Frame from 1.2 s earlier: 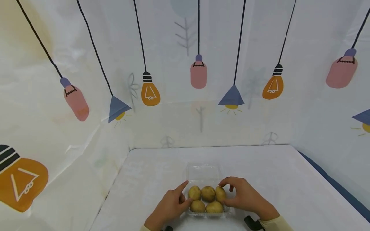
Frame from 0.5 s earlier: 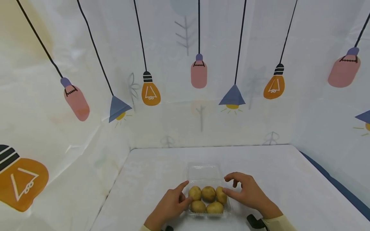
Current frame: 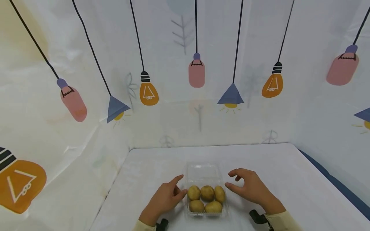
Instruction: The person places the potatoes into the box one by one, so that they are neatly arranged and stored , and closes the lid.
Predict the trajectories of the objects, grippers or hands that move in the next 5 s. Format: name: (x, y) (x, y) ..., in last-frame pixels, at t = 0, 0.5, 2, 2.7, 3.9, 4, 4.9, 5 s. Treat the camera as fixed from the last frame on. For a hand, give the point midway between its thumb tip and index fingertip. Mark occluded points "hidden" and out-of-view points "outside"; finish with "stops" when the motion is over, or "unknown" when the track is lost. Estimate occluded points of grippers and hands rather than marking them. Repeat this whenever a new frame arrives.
left hand: (185, 185) (180, 176) (186, 171) (186, 188) (187, 195) stops
right hand: (228, 182) (229, 177) (223, 173) (223, 172) (221, 168) (221, 168) (227, 180) (227, 181)

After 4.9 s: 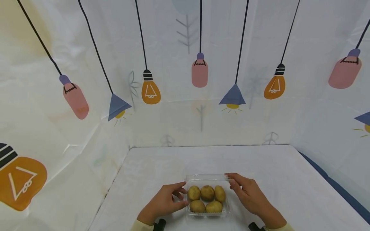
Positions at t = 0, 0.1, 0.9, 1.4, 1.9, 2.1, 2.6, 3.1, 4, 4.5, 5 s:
left hand: (188, 195) (188, 195) (187, 196) (185, 194) (187, 197) (187, 197) (184, 208) (187, 210) stops
right hand: (229, 180) (229, 181) (230, 197) (230, 202) (230, 201) (230, 201) (230, 204) (233, 213) (233, 218) stops

